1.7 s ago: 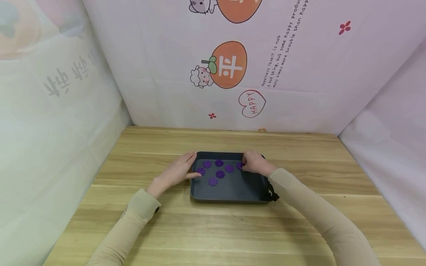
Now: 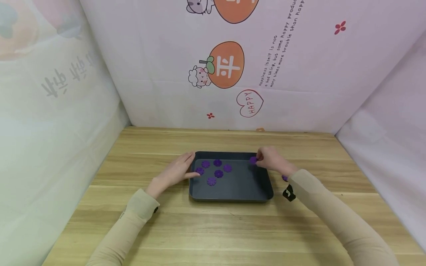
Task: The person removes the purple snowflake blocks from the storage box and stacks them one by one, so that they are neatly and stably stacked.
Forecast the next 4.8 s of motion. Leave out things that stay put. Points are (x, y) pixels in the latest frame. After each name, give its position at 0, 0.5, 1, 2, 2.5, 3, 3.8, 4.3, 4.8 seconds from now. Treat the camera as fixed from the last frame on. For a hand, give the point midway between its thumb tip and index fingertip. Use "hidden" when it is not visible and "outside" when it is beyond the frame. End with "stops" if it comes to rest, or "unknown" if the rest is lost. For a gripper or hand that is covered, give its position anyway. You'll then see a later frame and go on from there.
purple snowflake block: (254, 160) (260, 160) (267, 162) (278, 169) (282, 172) (285, 174) stops
right hand: (262, 161) (268, 162) (274, 164) (286, 171) (290, 175) (293, 177) stops

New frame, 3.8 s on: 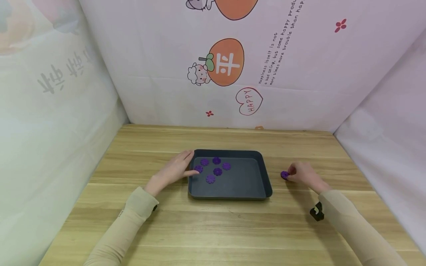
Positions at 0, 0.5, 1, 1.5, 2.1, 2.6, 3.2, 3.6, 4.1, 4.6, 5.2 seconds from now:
right hand: (292, 177) (293, 177) (293, 175) (285, 169) (277, 164) (268, 162) (259, 160) (252, 160) (246, 161) (240, 162) (235, 164)

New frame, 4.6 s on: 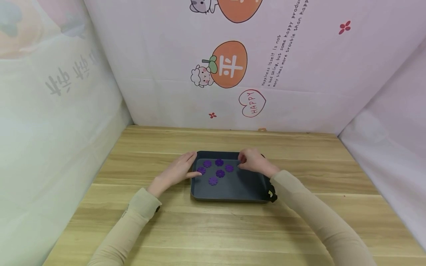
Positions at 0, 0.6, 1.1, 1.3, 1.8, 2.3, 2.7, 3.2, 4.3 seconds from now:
right hand: (243, 164) (238, 166) (236, 167) (235, 167) (235, 167) (234, 167) stops

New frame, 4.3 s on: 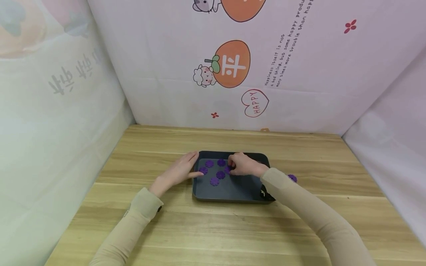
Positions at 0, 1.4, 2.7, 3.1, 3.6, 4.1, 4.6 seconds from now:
purple snowflake block: (228, 170) (227, 170) (230, 170) (233, 168) (239, 168) (247, 166) (256, 164)
right hand: (234, 170) (233, 170) (235, 170) (239, 169) (245, 168) (253, 168) (263, 165)

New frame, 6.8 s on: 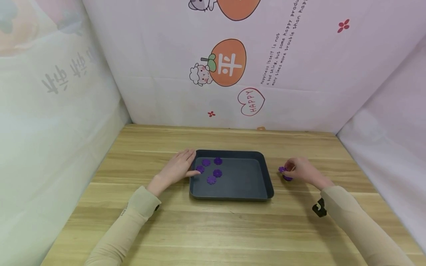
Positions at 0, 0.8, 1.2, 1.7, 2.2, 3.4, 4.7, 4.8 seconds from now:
right hand: (288, 172) (292, 176) (293, 176) (293, 176) (293, 175) (272, 163) (243, 162) (242, 162)

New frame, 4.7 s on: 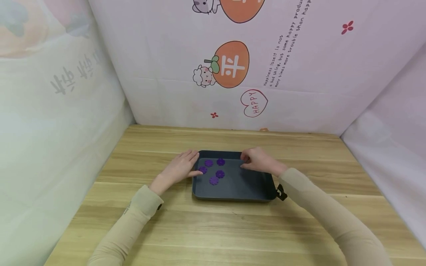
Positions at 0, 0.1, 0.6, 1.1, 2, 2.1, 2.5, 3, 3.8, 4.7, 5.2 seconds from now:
right hand: (246, 164) (245, 164) (237, 166) (232, 168) (225, 173) (224, 173) (224, 174) (224, 174) (224, 175) (224, 175) (228, 173)

